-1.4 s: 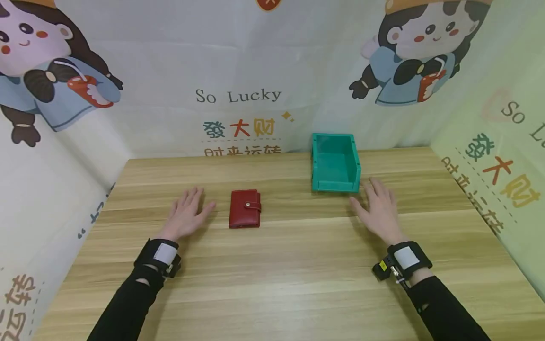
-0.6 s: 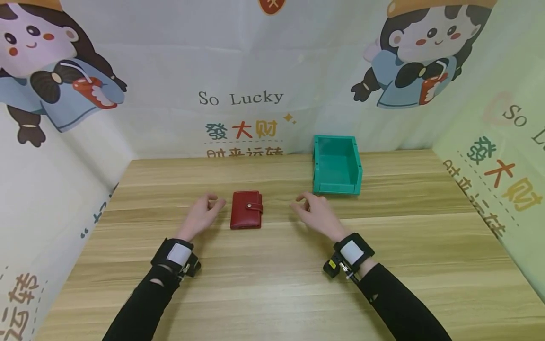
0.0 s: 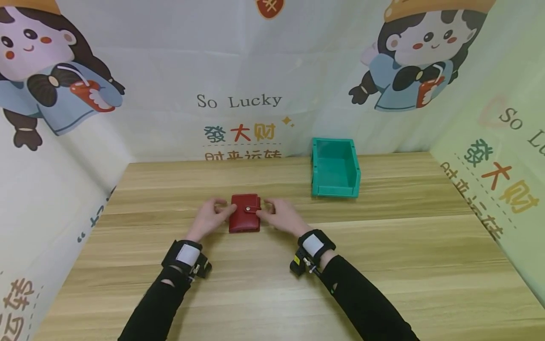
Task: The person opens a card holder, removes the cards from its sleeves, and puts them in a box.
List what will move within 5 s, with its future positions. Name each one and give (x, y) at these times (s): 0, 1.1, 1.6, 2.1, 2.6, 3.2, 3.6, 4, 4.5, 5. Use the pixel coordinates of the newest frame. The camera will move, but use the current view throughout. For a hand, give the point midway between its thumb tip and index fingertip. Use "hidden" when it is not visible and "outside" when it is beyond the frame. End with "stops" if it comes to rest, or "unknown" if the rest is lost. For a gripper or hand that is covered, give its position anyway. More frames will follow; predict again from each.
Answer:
red leather card holder: (244, 213) (248, 216) (249, 218) (260, 226) (272, 232) (281, 236) (282, 237) (286, 239) stops
left hand: (228, 202) (232, 205) (234, 207) (244, 212) (257, 218) (265, 221) (267, 221) (270, 225) (273, 221) (275, 222)
right hand: (255, 203) (251, 208) (252, 210) (261, 217) (273, 224) (281, 230) stops

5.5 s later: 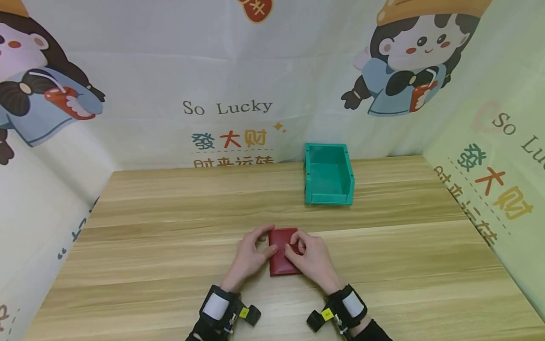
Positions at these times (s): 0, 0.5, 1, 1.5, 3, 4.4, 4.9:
right hand: (282, 241) (278, 237) (286, 235) (302, 233) (294, 235) (289, 238) (276, 246)

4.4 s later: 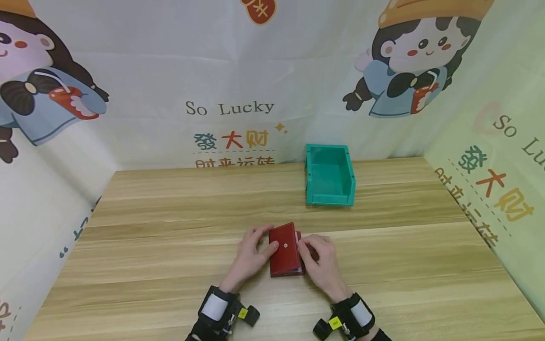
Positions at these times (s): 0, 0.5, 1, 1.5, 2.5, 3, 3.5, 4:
red leather card holder: (284, 250) (282, 252) (279, 253) (274, 253) stops
left hand: (270, 231) (269, 226) (261, 226) (248, 232) (243, 233) (257, 244) (260, 243) (265, 246)
right hand: (290, 239) (277, 246) (275, 246) (282, 239) stops

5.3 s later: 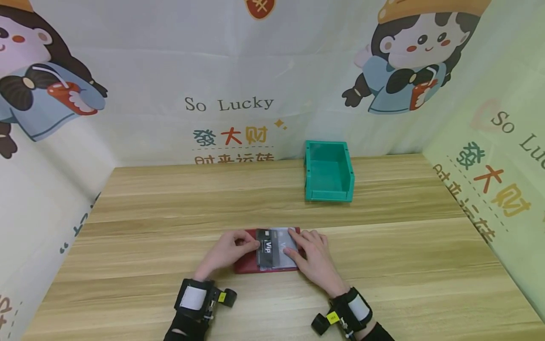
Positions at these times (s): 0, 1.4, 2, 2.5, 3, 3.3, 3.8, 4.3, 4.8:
black VIP card: (267, 248) (278, 244) (290, 235) (313, 196) (323, 175) (323, 172) (319, 173) (316, 179) (317, 181)
left hand: (252, 241) (262, 238) (266, 236) stops
right hand: (280, 235) (280, 243) (289, 235) (310, 199) (320, 178) (320, 175) (315, 174) (313, 178) (316, 180)

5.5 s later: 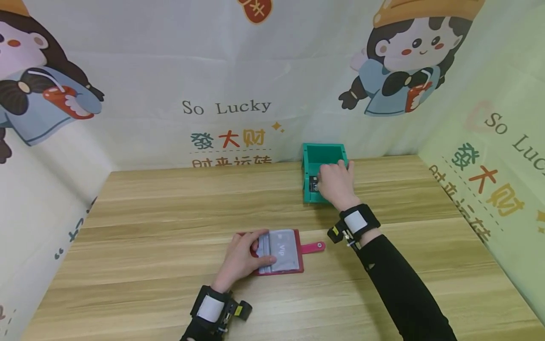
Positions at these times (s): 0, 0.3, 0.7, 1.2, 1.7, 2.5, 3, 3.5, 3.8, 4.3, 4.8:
left hand: (266, 240) (266, 241) (266, 240) (266, 240) (266, 240) (262, 237) (261, 233) (258, 237) (250, 239) (244, 231) (254, 240)
right hand: (312, 179) (298, 192) (280, 223) (276, 229) (276, 230) (280, 240) (270, 247) (263, 250) (264, 249) (280, 237) (280, 236)

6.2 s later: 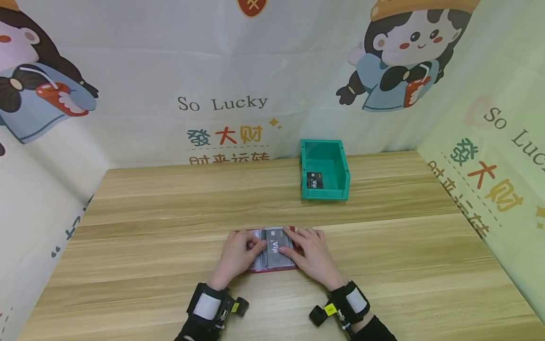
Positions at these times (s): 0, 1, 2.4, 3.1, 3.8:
black VIP card: (275, 247) (259, 247) (272, 243) (279, 239) (307, 202)
left hand: (258, 241) (246, 238) (257, 236) (260, 233) (262, 235)
right hand: (275, 235) (276, 235) (273, 240) (279, 237) (304, 204)

